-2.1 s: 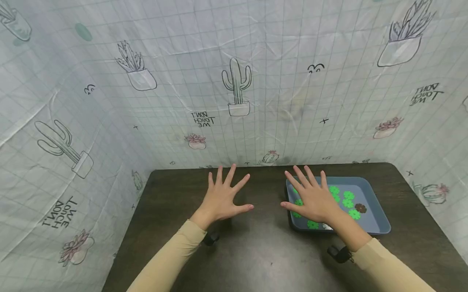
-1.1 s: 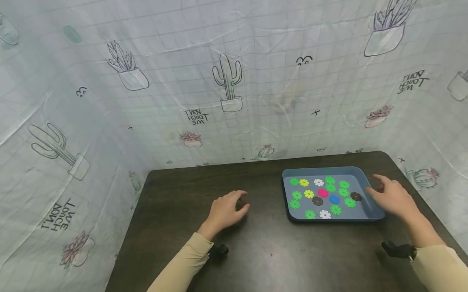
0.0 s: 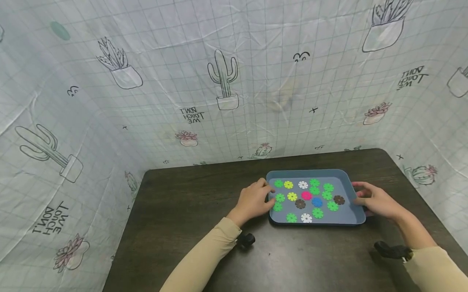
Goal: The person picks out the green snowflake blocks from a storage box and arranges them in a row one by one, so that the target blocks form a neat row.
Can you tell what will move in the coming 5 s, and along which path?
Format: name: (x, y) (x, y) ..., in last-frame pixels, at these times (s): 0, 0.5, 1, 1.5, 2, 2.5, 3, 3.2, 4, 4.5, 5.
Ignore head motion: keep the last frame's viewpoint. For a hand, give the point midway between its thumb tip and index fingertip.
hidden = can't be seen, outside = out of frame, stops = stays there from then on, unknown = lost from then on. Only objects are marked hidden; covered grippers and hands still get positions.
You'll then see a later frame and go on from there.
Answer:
green snowflake block: (280, 198) (280, 198) (280, 198) (279, 199) (273, 190) (253, 183) (254, 188) (255, 190) (254, 190) hidden hidden
left hand: (282, 195) (285, 200) (283, 205) (286, 202) (279, 189) (259, 181) (261, 186) (261, 187) (260, 186) (268, 181) (281, 186)

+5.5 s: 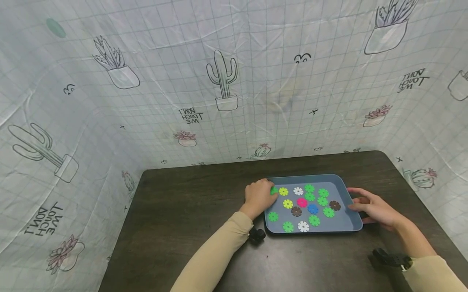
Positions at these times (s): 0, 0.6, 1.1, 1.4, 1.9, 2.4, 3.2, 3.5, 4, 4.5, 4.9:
green snowflake block: (273, 191) (275, 192) (275, 194) (275, 193) (271, 187) (255, 182) (243, 192) stops
left hand: (283, 189) (283, 192) (283, 194) (283, 190) (277, 181) (262, 176) (250, 186) (250, 187) (251, 187) (255, 186) (269, 189)

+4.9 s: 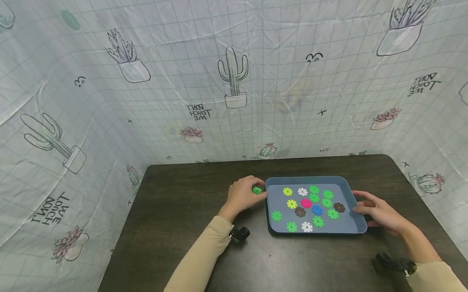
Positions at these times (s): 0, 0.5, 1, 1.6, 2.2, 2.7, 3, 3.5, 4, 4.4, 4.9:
green snowflake block: (276, 216) (276, 216) (276, 216) (278, 217) (278, 211) (274, 196) (267, 187) (247, 182) (237, 188) stops
left hand: (273, 188) (287, 206) (289, 216) (287, 217) (289, 212) (286, 196) (277, 187) (257, 179) (247, 184) stops

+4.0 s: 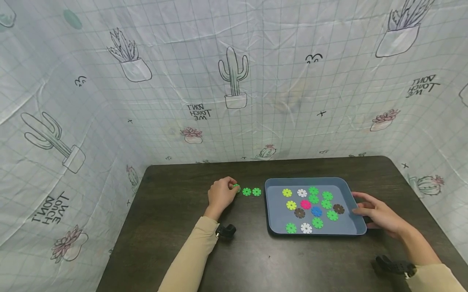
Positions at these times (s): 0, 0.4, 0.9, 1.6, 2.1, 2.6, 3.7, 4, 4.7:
green snowflake block: (291, 228) (291, 228) (291, 228) (291, 228) (291, 228) (293, 229) (294, 229) (290, 218) (258, 192)
left hand: (246, 184) (246, 186) (247, 185) (286, 205) (301, 228) (301, 231) (300, 225) (296, 215) (264, 190)

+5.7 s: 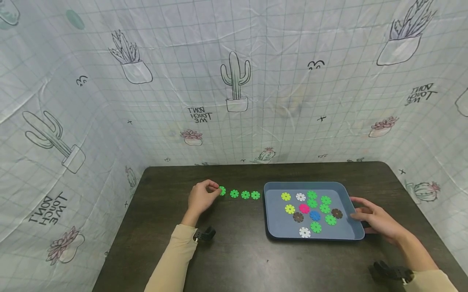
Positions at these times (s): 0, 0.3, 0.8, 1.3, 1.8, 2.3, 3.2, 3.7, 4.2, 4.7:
left hand: (228, 188) (229, 189) (230, 190) (230, 188) (248, 187) (285, 198) (325, 223) (326, 229) (327, 228) (322, 221)

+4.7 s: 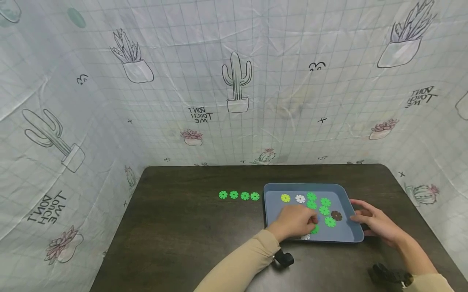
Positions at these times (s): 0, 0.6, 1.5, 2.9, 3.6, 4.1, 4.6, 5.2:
green snowflake block: (315, 230) (303, 213) (274, 195) (216, 191) (214, 193) stops
left hand: (321, 223) (309, 208) (280, 190) (223, 187) (220, 189) (227, 186) (249, 188) (290, 193)

